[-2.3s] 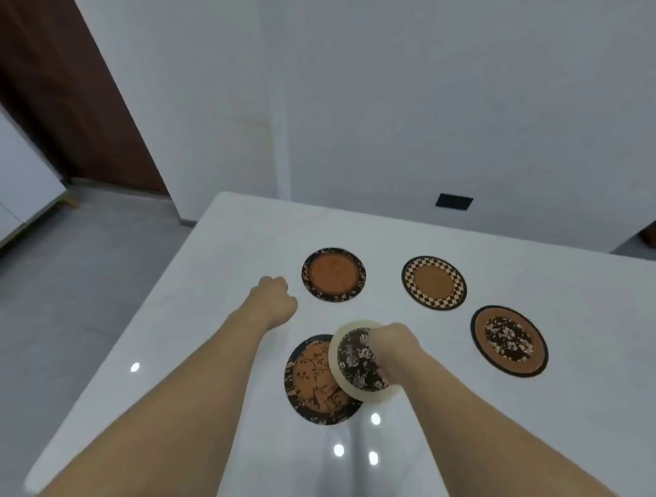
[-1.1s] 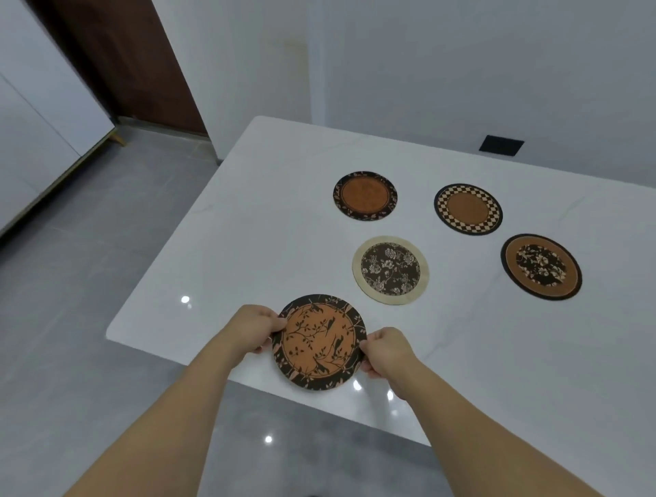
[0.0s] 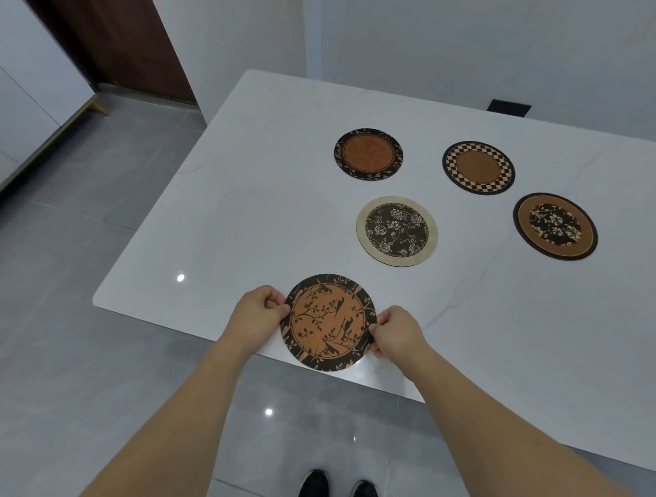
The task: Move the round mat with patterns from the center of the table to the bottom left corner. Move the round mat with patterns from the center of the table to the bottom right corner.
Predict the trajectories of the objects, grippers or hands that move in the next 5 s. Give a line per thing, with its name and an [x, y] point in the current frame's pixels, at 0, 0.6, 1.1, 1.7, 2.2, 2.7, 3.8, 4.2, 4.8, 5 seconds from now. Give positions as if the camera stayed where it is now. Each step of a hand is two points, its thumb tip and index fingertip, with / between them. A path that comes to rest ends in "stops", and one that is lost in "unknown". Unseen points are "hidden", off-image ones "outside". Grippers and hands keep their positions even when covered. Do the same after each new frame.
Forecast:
dark floral mat with cream rim: [397, 231] [397, 231] [397, 231] [397, 231] [399, 230] [397, 235] outside outside outside outside
left hand: [285, 307]/[285, 307] [288, 312]/[286, 309] [287, 322]/[285, 281] [321, 262]/[322, 249] [359, 220]/[352, 220] [361, 226]/[360, 224] outside outside outside outside
right hand: [378, 324]/[376, 328] [371, 321]/[373, 322] [370, 320]/[397, 317] [435, 302]/[439, 292] [444, 240]/[456, 241] [437, 244]/[451, 241] outside outside unknown

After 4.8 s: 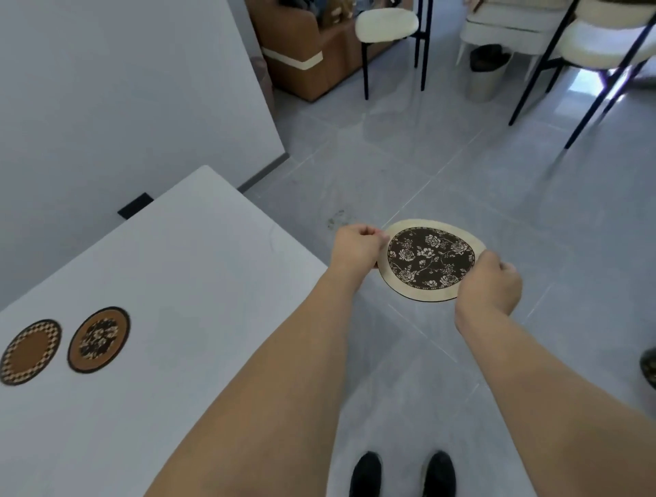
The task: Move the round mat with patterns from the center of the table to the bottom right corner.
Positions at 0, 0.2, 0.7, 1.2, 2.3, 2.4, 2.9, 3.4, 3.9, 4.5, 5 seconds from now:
dark floral mat with cream rim: [432, 259] [446, 232] [344, 206] [197, 327] [198, 397] stops
left hand: [384, 238]/[385, 241] [398, 217]/[400, 219] [303, 213]/[306, 215] [156, 356]/[157, 358] [164, 430]/[166, 433] [164, 430]/[167, 433] [167, 429]/[164, 432] [143, 404]/[125, 408] [184, 250]/[152, 240] [217, 122]/[188, 112] [216, 75]/[195, 71]
right hand: [491, 259]/[475, 268] [503, 224]/[488, 233] [376, 181]/[372, 192] [220, 289]/[221, 295] [218, 364]/[220, 357] [218, 364]/[220, 357] [218, 364]/[220, 358] [212, 337]/[212, 316] [248, 205]/[230, 174] [266, 106]/[247, 77] [256, 65]/[239, 46]

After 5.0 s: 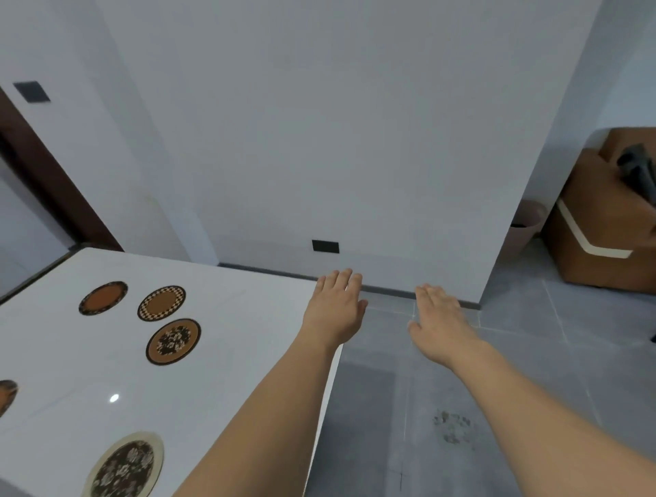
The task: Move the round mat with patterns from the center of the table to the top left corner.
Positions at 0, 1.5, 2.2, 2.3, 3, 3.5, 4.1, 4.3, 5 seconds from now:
left hand: [363, 296]/[356, 274] [374, 176]/[364, 170] [308, 171]/[296, 170] [298, 177]/[286, 177] [240, 204]/[228, 210] [231, 264]/[221, 277] [181, 342]/[177, 366] [180, 347]/[172, 367] [183, 346]/[173, 358]
right hand: [413, 315]/[421, 281] [404, 178]/[400, 165] [336, 167]/[328, 159] [323, 171]/[314, 164] [258, 190]/[243, 189] [234, 243]/[215, 249] [167, 327]/[150, 334] [168, 333]/[152, 340] [165, 329]/[162, 335]

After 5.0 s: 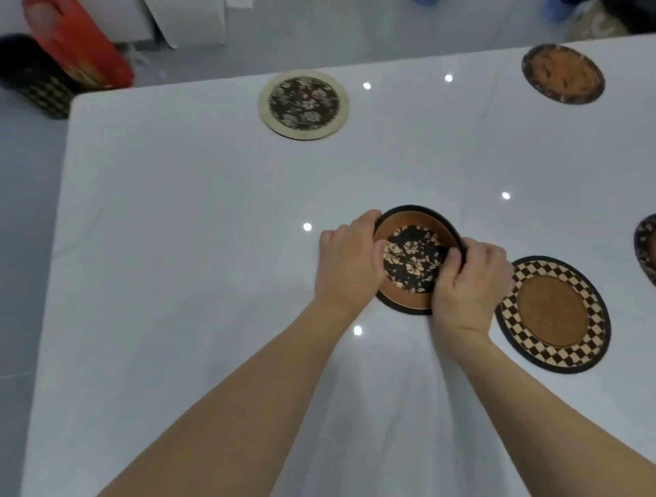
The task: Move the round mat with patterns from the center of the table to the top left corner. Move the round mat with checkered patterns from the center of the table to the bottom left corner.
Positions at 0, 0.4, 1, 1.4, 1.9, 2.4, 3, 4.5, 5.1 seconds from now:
brown-ringed mat with black floral center: [414, 259] [217, 279] [127, 283] [129, 284] [128, 285] [126, 283] [124, 280] stops
left hand: [381, 239]/[377, 214] [171, 260]/[166, 244] [74, 260]/[71, 247] [65, 262]/[66, 260] [61, 264]/[63, 266] [51, 261]/[58, 254] [48, 265]/[49, 257] [70, 249]/[30, 226] [440, 296]/[426, 262]
right hand: [456, 250]/[456, 245] [257, 249]/[254, 253] [156, 249]/[163, 238] [164, 250]/[166, 242] [164, 251]/[166, 242] [163, 247]/[166, 241] [166, 254]/[168, 241] [192, 255]/[202, 228] [528, 298]/[534, 271]

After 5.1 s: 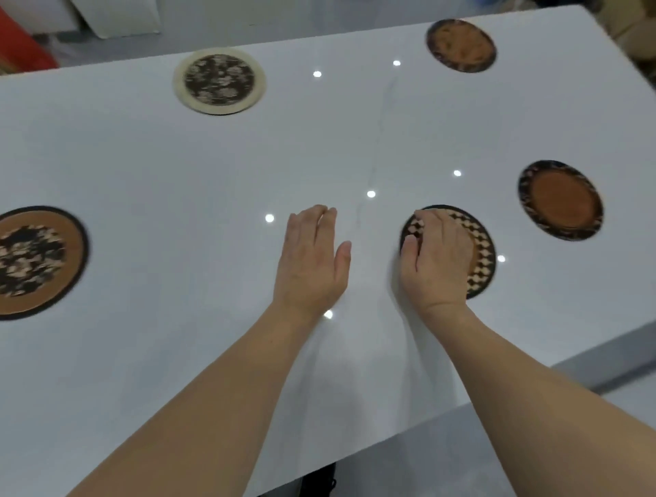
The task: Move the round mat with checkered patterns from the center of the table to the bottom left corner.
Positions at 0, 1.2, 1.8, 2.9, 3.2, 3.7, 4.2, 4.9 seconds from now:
checkered round mat: [451, 251] [442, 264] [263, 286] [255, 280] [254, 289] [268, 348] [281, 401] [283, 409]
left hand: [339, 245]/[327, 217] [400, 231]/[406, 221] [220, 252]/[225, 242] [201, 262]/[212, 248] [202, 261]/[215, 256] [225, 308]/[223, 312] [241, 354]/[233, 359] [237, 363]/[231, 369]
right hand: [416, 239]/[422, 216] [479, 240]/[470, 240] [311, 247]/[304, 245] [305, 247]/[301, 239] [308, 251]/[302, 244] [318, 303]/[318, 302] [332, 349]/[334, 350] [336, 356]/[339, 360]

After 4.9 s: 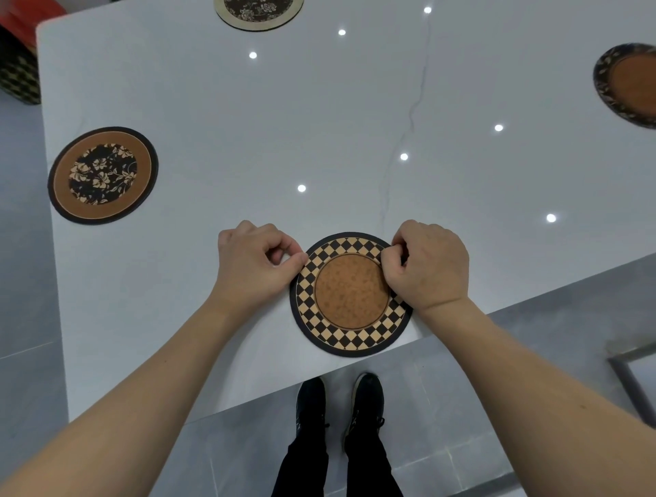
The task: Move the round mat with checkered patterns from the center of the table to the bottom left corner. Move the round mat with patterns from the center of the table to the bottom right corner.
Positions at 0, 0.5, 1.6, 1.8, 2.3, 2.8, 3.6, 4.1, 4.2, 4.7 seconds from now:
left hand: [304, 253]/[299, 259] [310, 233]/[308, 238] outside outside outside outside [605, 64]/[579, 51] [603, 71]/[587, 56] [608, 75]/[586, 59] [598, 62]/[592, 73]
right hand: [400, 249]/[403, 254] [415, 237]/[413, 216] unknown

